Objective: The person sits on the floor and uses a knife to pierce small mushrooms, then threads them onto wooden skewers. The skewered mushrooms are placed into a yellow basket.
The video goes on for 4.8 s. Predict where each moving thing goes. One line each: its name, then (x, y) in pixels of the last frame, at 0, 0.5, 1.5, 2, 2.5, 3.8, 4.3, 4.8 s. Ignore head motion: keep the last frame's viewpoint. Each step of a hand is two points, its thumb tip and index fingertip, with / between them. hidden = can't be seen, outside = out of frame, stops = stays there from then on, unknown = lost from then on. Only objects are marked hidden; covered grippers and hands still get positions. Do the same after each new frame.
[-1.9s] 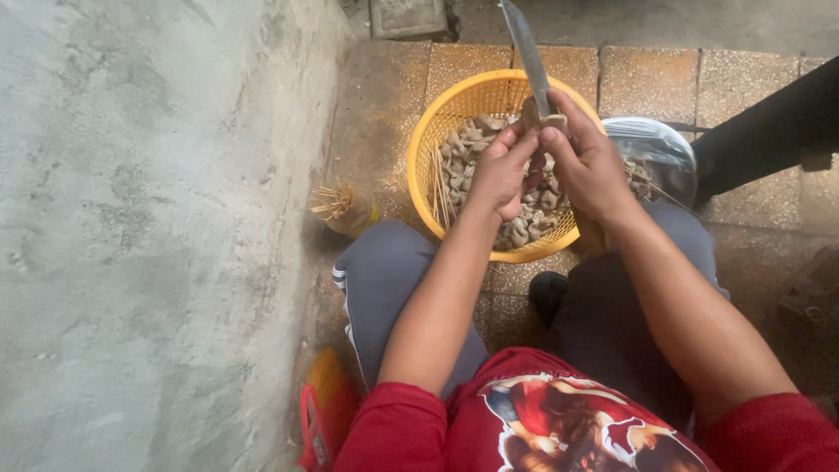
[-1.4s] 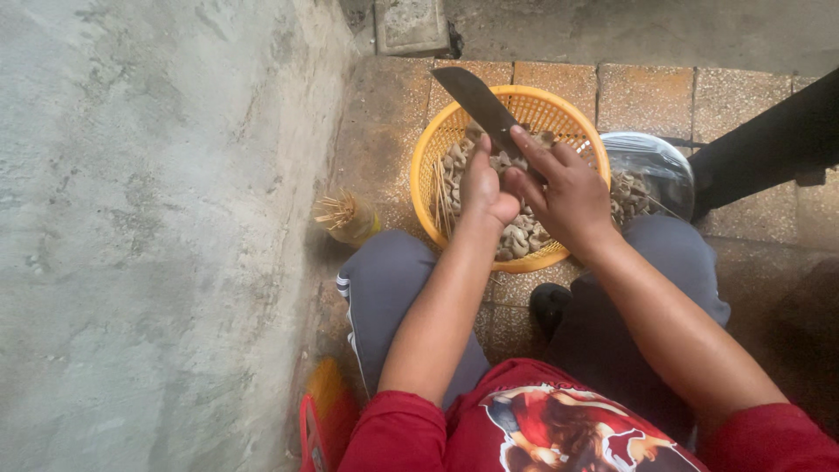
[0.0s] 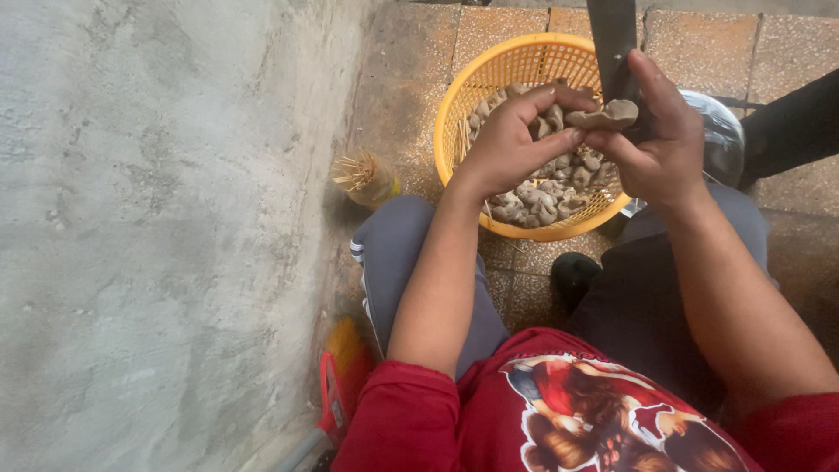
knife with wooden handle: (620, 89) (599, 87) (592, 87) (610, 97) (621, 98) (619, 99) (606, 118) (562, 140)
handful of grey-brown mushroom pieces: (572, 119) (565, 118) (528, 107) (557, 137) hidden (581, 113) (554, 96) (550, 124)
left hand: (588, 135)/(598, 104) (577, 136)/(581, 111) (526, 77)/(526, 76) (568, 99)/(562, 98) (536, 180)/(537, 185) (592, 118)/(591, 102) (572, 92)/(572, 86) (567, 108)/(555, 76)
right hand: (585, 139)/(632, 60) (591, 127)/(613, 59) (591, 106)/(601, 67) (585, 115)/(610, 63) (595, 114)/(621, 60) (608, 104)/(632, 49) (616, 97)/(590, 85) (581, 114)/(567, 171)

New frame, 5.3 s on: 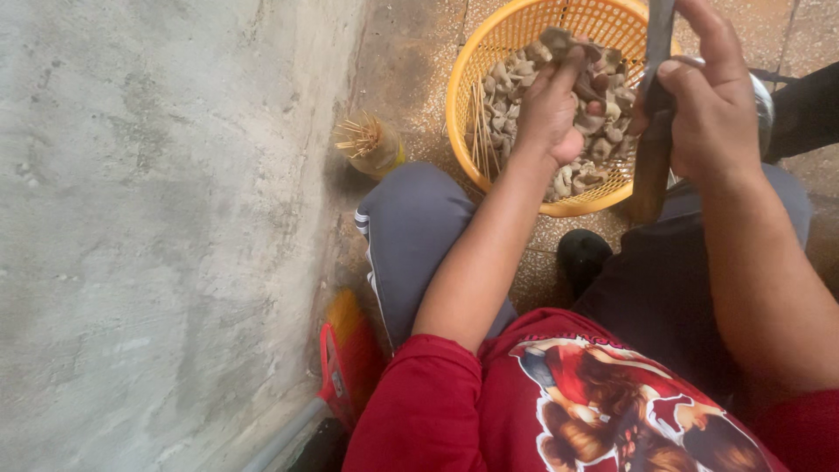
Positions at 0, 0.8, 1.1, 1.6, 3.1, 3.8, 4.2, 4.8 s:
knife with wooden handle: (657, 79) (654, 71) (636, 80) (622, 78) (587, 98) (600, 123) stops
handful of grey-brown mushroom pieces: (577, 72) (619, 79) (613, 72) (604, 72) (495, 32) (484, 26) (505, 36) (550, 77)
left hand: (578, 49)/(589, 50) (590, 104)/(620, 63) (596, 100)/(610, 59) (589, 99)/(601, 63) outside outside outside (545, 43)/(550, 39)
right hand: (677, 76)/(682, 15) (610, 102)/(665, 0) (609, 84)/(654, 20) (601, 81)/(639, 33) (596, 101)/(589, 70) (505, 139)/(517, 139) (514, 147)/(531, 149) (641, 148)/(632, 116)

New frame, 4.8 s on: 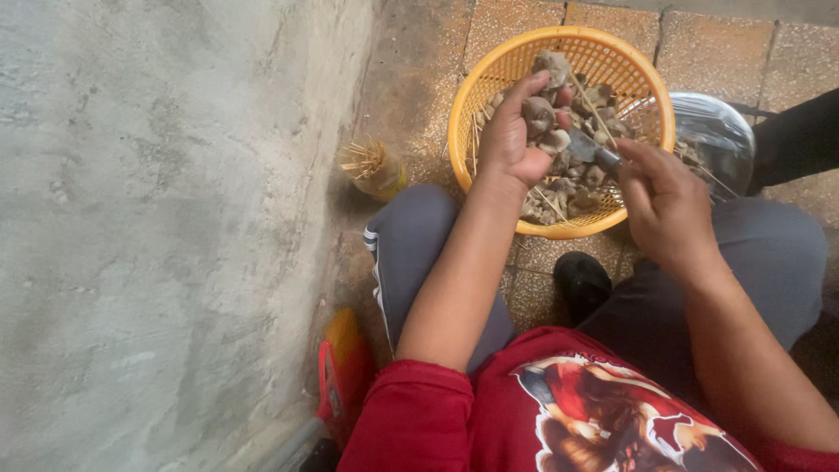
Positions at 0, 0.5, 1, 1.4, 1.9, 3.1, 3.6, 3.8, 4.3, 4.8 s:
handful of grey-brown mushroom pieces: (545, 108) (555, 109) (555, 109) (560, 110) (564, 114) (590, 135) (576, 135) (575, 131) (602, 160) (552, 107)
thin wooden skewer: (611, 142) (633, 132) (621, 144) (619, 147) (619, 145) (615, 124) (640, 126) (621, 126) (702, 121) (635, 134)
left hand: (541, 77)/(546, 73) (561, 81)/(553, 61) (561, 86)/(558, 63) (560, 92)/(563, 65) (565, 96)/(570, 73) (604, 118)/(600, 100) (578, 95)/(586, 75) (567, 88)/(578, 73) (635, 138)/(648, 120) (575, 83)/(566, 71)
right hand: (632, 175)/(623, 146) (662, 180)/(654, 145) (642, 181)/(637, 157) (637, 182)/(630, 156) (631, 174)/(627, 151) (625, 145)/(629, 144) (619, 150)/(625, 144) (599, 157)/(605, 160) (682, 145)/(684, 153) (654, 156)/(646, 152)

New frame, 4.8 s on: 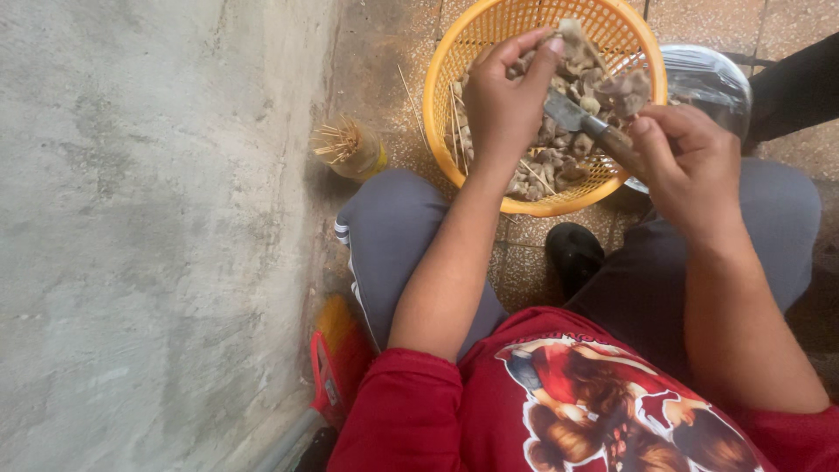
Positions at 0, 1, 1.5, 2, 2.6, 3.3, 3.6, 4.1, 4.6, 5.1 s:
handful of grey-brown mushroom pieces: (535, 72) (540, 72) (546, 94) (552, 112) (545, 99) (560, 113) (565, 116) (536, 79) (532, 61) (549, 68)
thin wooden skewer: (625, 97) (628, 101) (642, 105) (649, 104) (643, 107) (645, 117) (636, 111) (632, 107) (627, 104) (635, 102)
left hand: (558, 45)/(549, 30) (563, 48)/(556, 37) (562, 47)/(565, 46) (575, 71)/(583, 59) (557, 58)/(568, 49) (570, 81)/(580, 75) (595, 89)/(600, 92) (517, 47)/(553, 21) (542, 58)/(531, 18) (562, 56)/(557, 21)
right hand: (645, 121)/(637, 116) (648, 121)/(646, 116) (676, 120)/(671, 123) (669, 122)/(668, 124) (666, 127)/(669, 127) (670, 134)/(672, 137) (658, 130)/(661, 133) (650, 130)/(650, 128) stops

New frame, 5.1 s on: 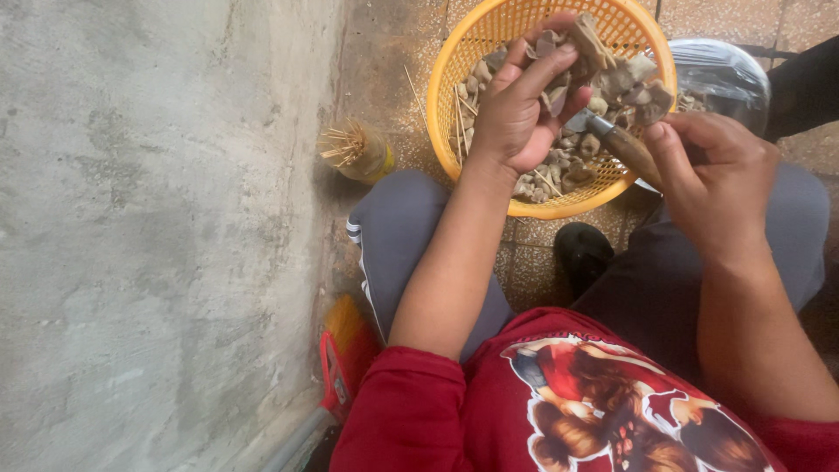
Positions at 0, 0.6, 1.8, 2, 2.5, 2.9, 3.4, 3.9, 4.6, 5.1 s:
handful of grey-brown mushroom pieces: (554, 68) (538, 60) (545, 45) (546, 45) (553, 48) (553, 48) (518, 37) (523, 42) (589, 91) (574, 95)
thin wooden skewer: (642, 102) (636, 107) (629, 118) (631, 115) (628, 129) (634, 127) (618, 100) (614, 103) (635, 79) (625, 81)
left hand: (567, 56)/(562, 21) (546, 52)/(531, 11) (576, 42)/(568, 27) (575, 43)/(573, 27) (589, 49)/(587, 27) (590, 49)/(589, 28) (554, 27)/(551, 26) (559, 33)/(554, 28) (625, 81)/(626, 50) (606, 70)/(610, 40)
right hand: (660, 127)/(662, 124) (663, 137)/(668, 132) (646, 144)/(648, 142) (648, 146)/(647, 145) (649, 153)/(625, 170) (668, 145)/(645, 166) (644, 130)/(651, 125) (639, 139)/(630, 138) (652, 124)/(653, 114) (641, 132)/(628, 111)

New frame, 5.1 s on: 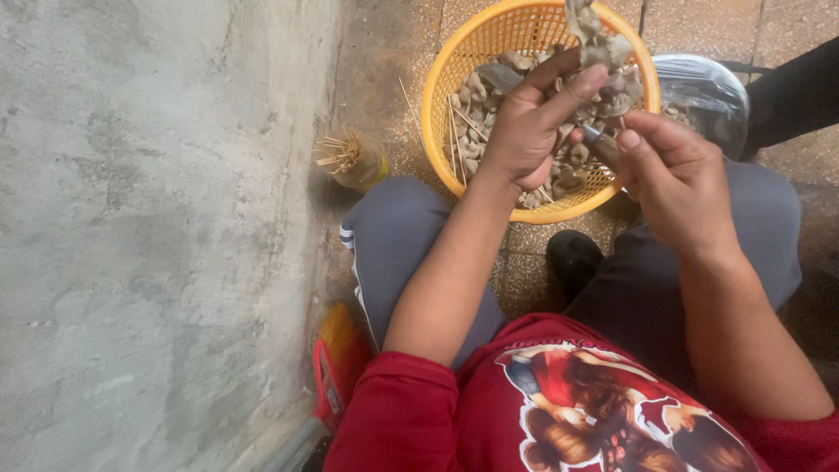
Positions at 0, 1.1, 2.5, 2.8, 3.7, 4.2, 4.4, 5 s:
handful of grey-brown mushroom pieces: (564, 105) (500, 81) (518, 63) (538, 62) (513, 53) (500, 51) (501, 50) (516, 51)
thin wooden skewer: hidden hidden (629, 95) (604, 95) (643, 117) (596, 104) stops
left hand: (594, 81)/(597, 53) (486, 53)/(510, 20) (523, 54)/(517, 5) (543, 46)/(548, 6) (508, 44)/(502, 9) (504, 44)/(496, 15) (506, 47)/(498, 12) (523, 52)/(522, 20)
right hand: (628, 140)/(616, 121) (706, 160)/(708, 150) (614, 114)/(612, 77) (602, 118)/(605, 79) (647, 119)/(633, 111) (606, 133)/(600, 102) stops

